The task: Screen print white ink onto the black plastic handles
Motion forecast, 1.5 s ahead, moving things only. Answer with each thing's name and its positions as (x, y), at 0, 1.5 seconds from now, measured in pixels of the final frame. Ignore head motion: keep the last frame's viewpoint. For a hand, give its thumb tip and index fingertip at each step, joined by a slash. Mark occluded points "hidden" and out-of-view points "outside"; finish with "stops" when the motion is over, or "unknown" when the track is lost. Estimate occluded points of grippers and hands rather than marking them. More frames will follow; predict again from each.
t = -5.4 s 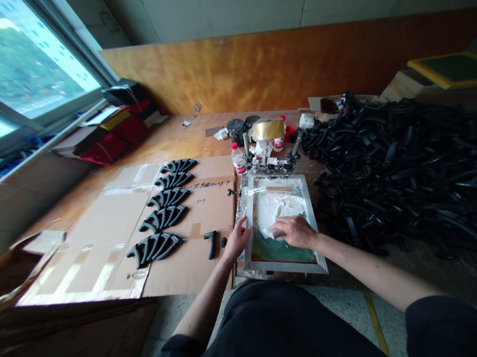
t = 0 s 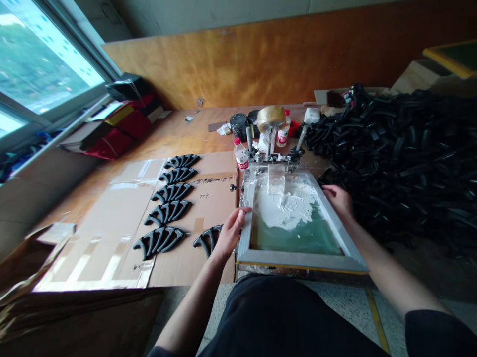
hinged screen printing frame: (292, 220) (319, 163)
left hand: (243, 211)/(250, 208) (231, 172)/(247, 171)

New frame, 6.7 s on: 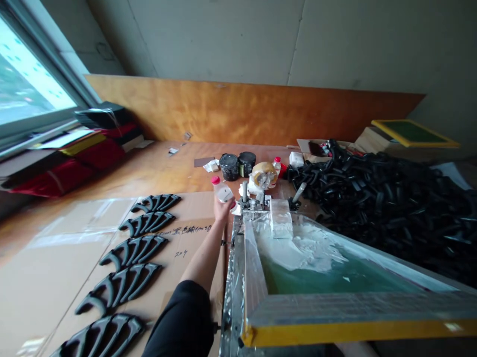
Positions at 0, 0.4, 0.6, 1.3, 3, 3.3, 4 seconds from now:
clear solvent bottle with red cap: (223, 191) (222, 248) (258, 313) (282, 332) (230, 192) (232, 195) (232, 199)
white wiping cloth: hidden (299, 305) (293, 294) (300, 298) hidden hidden hidden
left hand: (233, 198)/(225, 193) (224, 283)/(217, 265) (239, 339)/(237, 301) (254, 342)/(253, 316) (236, 204)/(229, 197) (237, 206)/(232, 199) (240, 285)/(238, 281)
right hand: (310, 268)/(305, 254) (307, 283)/(301, 276) (302, 287)/(297, 279) (308, 298)/(304, 288) unknown

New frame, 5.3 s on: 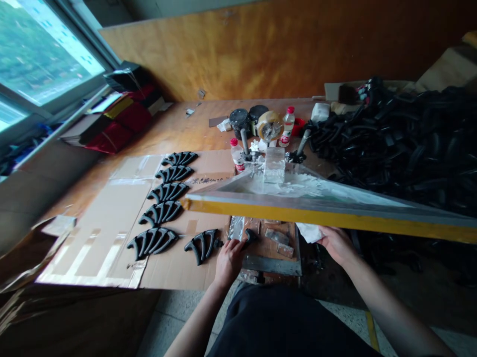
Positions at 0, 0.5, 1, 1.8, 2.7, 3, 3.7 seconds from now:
hinged screen printing frame: (313, 198) (313, 198) (313, 198) (313, 198) (277, 229) (278, 229) (299, 212)
ink-covered squeegee: (274, 166) (274, 166) (274, 166) (274, 166) (261, 225) (266, 247) (248, 185)
black plastic handle: (250, 236) hidden hidden (268, 229) hidden hidden hidden
right hand: (316, 220)/(312, 216) (307, 154)/(300, 158) (315, 202)/(319, 203) (274, 232)/(264, 227) (271, 223)/(269, 223) (276, 237)/(270, 240) (317, 175)/(315, 173)

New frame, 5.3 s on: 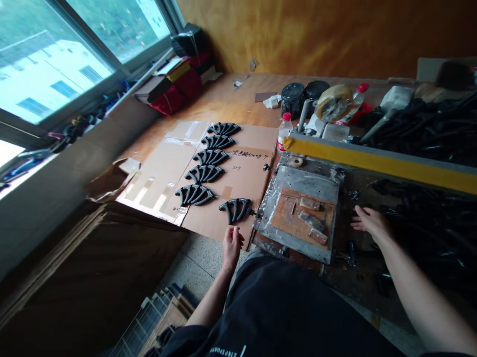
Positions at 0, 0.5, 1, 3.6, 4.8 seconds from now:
hinged screen printing frame: (380, 159) (380, 159) (322, 214) (405, 165) (312, 212)
ink-covered squeegee: (335, 134) (335, 134) (335, 134) (335, 134) (337, 183)
black plastic handle: hidden (308, 211) hidden (224, 209) (222, 211)
left hand: (238, 226)/(240, 231) (258, 183)/(259, 185) (277, 192)/(284, 192) (230, 210)/(229, 221) (279, 214)/(276, 202)
right hand: (354, 207)/(353, 210) (316, 223)/(306, 210) (379, 196)/(373, 190) (361, 244)/(358, 240) (315, 184)/(318, 166)

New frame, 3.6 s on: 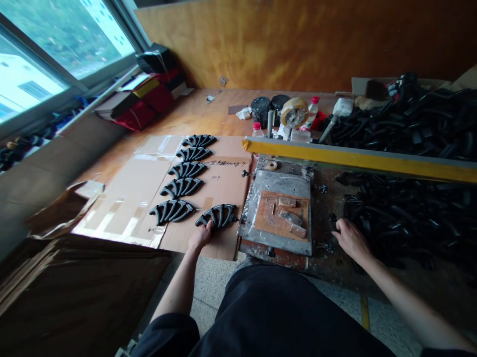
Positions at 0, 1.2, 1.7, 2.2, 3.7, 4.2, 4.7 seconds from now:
hinged screen printing frame: (354, 159) (292, 210) (314, 204) (309, 209) (323, 193) (346, 153) (346, 153)
ink-covered squeegee: (300, 137) (291, 177) (289, 157) (289, 157) (289, 157) (289, 157) hidden
black plastic handle: (334, 223) hidden hidden hidden hidden (267, 210) (203, 226)
left hand: (213, 220)/(212, 232) (260, 216)/(257, 205) (251, 180)/(262, 183) (254, 191)/(260, 193) (243, 168)/(261, 171) (268, 217)/(276, 224) (204, 224)/(206, 235)
right hand: (334, 231)/(332, 228) (288, 183)/(288, 167) unknown

